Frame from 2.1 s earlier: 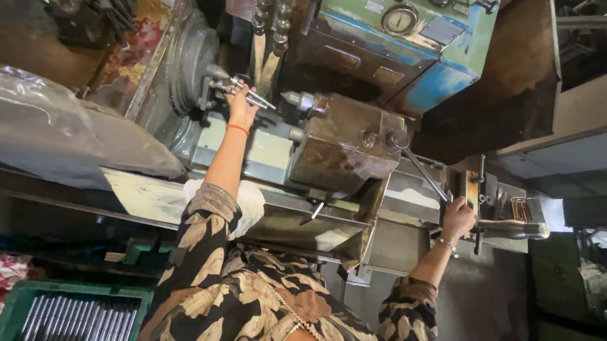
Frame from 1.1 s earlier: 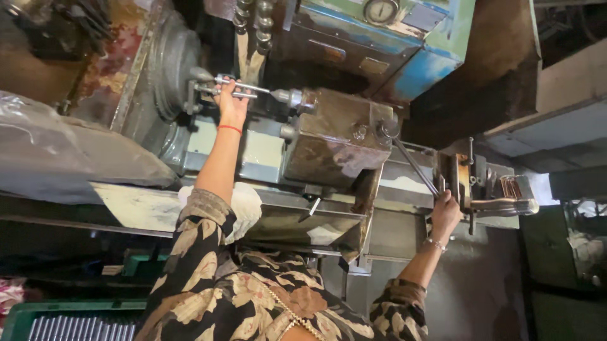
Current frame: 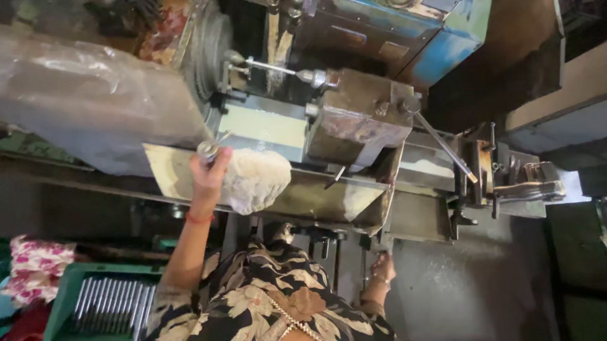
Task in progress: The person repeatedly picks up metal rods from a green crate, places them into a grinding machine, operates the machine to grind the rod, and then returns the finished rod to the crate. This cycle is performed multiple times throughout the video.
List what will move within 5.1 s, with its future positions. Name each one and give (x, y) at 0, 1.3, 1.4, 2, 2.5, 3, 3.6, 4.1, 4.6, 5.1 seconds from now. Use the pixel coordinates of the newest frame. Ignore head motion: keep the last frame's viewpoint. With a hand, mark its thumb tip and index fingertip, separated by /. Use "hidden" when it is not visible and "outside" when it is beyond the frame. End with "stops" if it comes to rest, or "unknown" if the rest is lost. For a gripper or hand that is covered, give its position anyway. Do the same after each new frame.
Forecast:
steel rod: (207, 152) (162, 290) (153, 291) (144, 297) (110, 332) hidden hidden hidden hidden hidden
steel rod: hidden hidden hidden hidden hidden hidden hidden (205, 290) (288, 300) (285, 283)
metal ring clamp (drive dog): (207, 150) (164, 285) (154, 290) (160, 263) (232, 264) (252, 279) (248, 289) (243, 284) (290, 295) (285, 281)
left hand: (226, 153)/(222, 165) (177, 270)/(167, 287) (168, 270)/(164, 288) (150, 293)/(144, 294) (111, 328)/(115, 317) outside outside (206, 293)/(209, 284) (300, 311)/(295, 290) (302, 288)/(295, 284)
right hand: (393, 245)/(387, 252) (200, 262)/(193, 263) (187, 274)/(182, 266) (190, 263)/(188, 259) (252, 274)/(252, 267) (270, 290)/(270, 283) (265, 300)/(265, 294) (265, 290)/(264, 283) (319, 296)/(306, 297) (314, 296)/(316, 294)

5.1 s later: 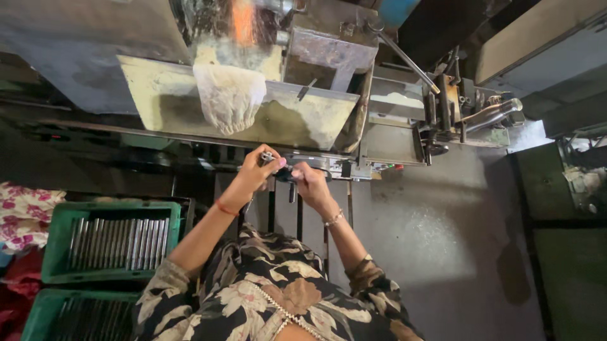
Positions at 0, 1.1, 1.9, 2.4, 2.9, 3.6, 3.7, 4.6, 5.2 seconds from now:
steel lever with brass tip: (409, 63) (409, 63) (409, 63) (409, 63) (409, 63) (409, 63) (409, 63) (402, 52) (402, 52)
steel rod: (267, 158) (234, 168) (221, 149) (247, 143) (230, 145) (225, 147) (228, 135) (255, 21) (251, 17)
metal ring clamp (drive dog): (267, 158) (240, 167) (230, 150) (252, 146) (237, 148) (232, 149) (234, 139) hidden hidden
left hand: (283, 160)/(277, 160) (251, 173)/(245, 173) (236, 152)/(228, 148) (263, 146)/(253, 138) (244, 147)/(240, 147) (237, 148)/(232, 148) (242, 139)/(237, 138) outside outside
right hand: (294, 170)/(297, 172) (255, 185)/(259, 176) (239, 165)/(245, 157) (262, 158)/(267, 150) (245, 165)/(251, 166) (240, 170)/(239, 179) (243, 157)/(241, 166) (430, 50)/(429, 68) (433, 52)/(432, 69)

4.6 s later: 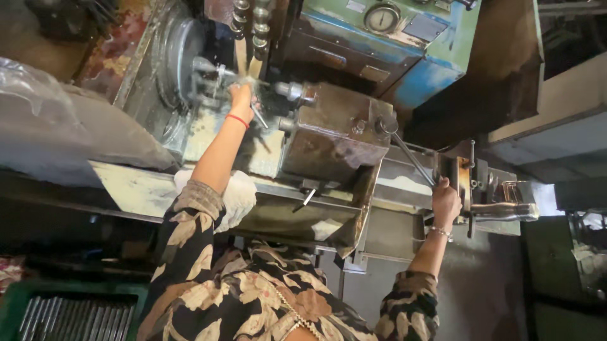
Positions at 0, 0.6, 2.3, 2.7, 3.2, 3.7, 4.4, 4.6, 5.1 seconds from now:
steel rod: (245, 81) (248, 86) (230, 73) (180, 187) (94, 286) (96, 295) (84, 329) (83, 329) outside
steel rod: (256, 114) (252, 107) hidden (241, 79) (241, 79) hidden hidden hidden hidden
metal ring clamp (drive dog): (221, 72) (227, 76) (205, 53) (180, 185) (96, 283) (93, 299) (82, 331) (78, 335) (139, 314)
left hand: (252, 74)/(245, 73) (248, 75)/(244, 74) (230, 50)/(225, 67) (202, 191)/(202, 194) (106, 284)/(91, 283) (116, 276)/(114, 294) (99, 308)/(100, 326) (97, 310)/(102, 322) outside
right hand: (446, 174)/(442, 188) (448, 174)/(446, 188) (393, 252)/(385, 261) (359, 268)/(354, 263) (255, 258)/(251, 258) (138, 282)/(134, 292) (118, 319)/(117, 311) (103, 333)/(106, 317) (164, 322)/(165, 313)

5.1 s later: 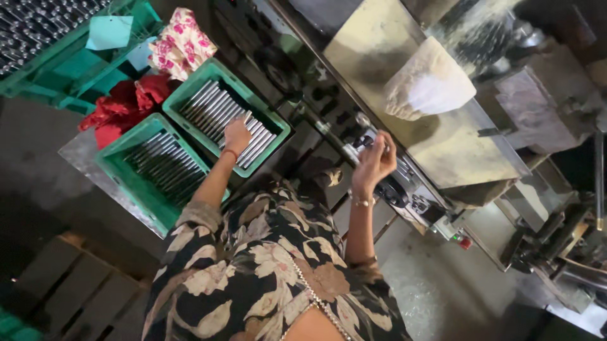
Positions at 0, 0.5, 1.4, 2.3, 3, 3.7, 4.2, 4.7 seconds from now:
steel rod: hidden hidden (197, 169) (359, 178) (368, 168) (378, 172) (385, 185) (370, 175)
metal ring clamp (drive dog): (363, 120) (372, 171) (356, 170) (357, 177) (368, 168) (377, 172) (388, 187) (373, 177)
left hand: (250, 123)/(249, 113) (196, 162)/(194, 163) (209, 160)/(199, 160) (366, 190)/(370, 173) (382, 182)/(377, 175) (388, 186)/(383, 182) (392, 195)/(386, 193) (380, 185)/(373, 184)
right hand: (381, 138)/(379, 133) (389, 187)/(384, 183) (370, 184)/(369, 178) (382, 176)/(371, 187) (373, 196)/(388, 194) (379, 197)/(390, 202) (383, 230)/(377, 228) (378, 210)/(377, 225)

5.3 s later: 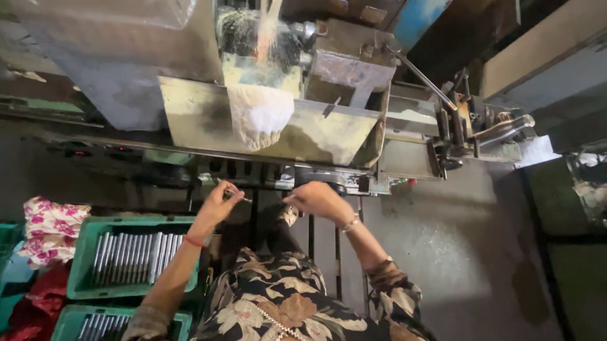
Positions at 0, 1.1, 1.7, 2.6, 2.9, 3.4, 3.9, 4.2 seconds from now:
steel lever with brass tip: (426, 81) (421, 68) (421, 69) (420, 68) (420, 66) (420, 65) (418, 70) (421, 65)
steel rod: hidden hidden hidden (273, 20) (281, 5) (271, 14) (257, 11) (262, 12)
steel rod: (229, 193) (279, 43) (278, 46) (280, 40) (285, 11) (276, 19) (270, 14) (270, 14)
metal ring clamp (drive dog): hidden hidden hidden (255, 8) outside (252, 4) (243, 7) (243, 9)
metal ring clamp (drive dog): (229, 193) hidden hidden hidden outside (259, 9) (251, 8) (251, 9)
left hand: (240, 192)/(234, 188) outside/(267, 4) (274, 7)/(267, 5) (275, 2)/(266, 2) outside outside outside outside
right hand: (286, 202)/(296, 203) (452, 70)/(448, 82) (454, 70)/(450, 85) (452, 72)/(449, 86) (454, 68)/(452, 79) (454, 67)/(451, 80) (448, 77)/(445, 90) (450, 77)/(450, 87)

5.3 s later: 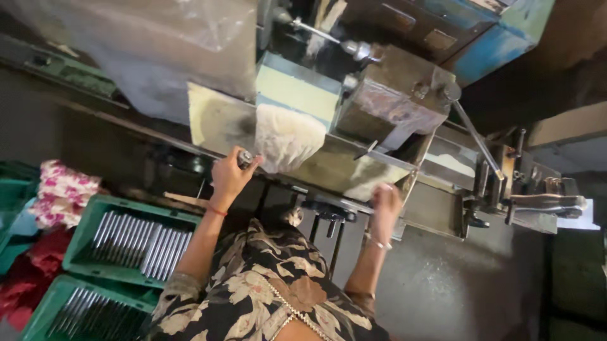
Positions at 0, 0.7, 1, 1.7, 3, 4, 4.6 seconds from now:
steel rod: (245, 158) (217, 205) (211, 194) (167, 219) hidden hidden hidden
steel rod: hidden hidden hidden hidden hidden (190, 280) (257, 273)
metal ring clamp (drive dog): (245, 157) (219, 204) (211, 195) (289, 170) (248, 242) (243, 245) (260, 268)
left hand: (260, 156)/(246, 157) (235, 194)/(218, 203) (229, 179)/(219, 196) (178, 211)/(172, 210) (111, 309)/(107, 318) (202, 249)/(206, 232) (262, 283)/(263, 268)
right hand: (382, 186)/(377, 187) (248, 188)/(242, 191) (240, 193)/(238, 187) (309, 183)/(307, 177) (271, 252)/(267, 247) (264, 255)/(261, 249) (284, 253)/(276, 266)

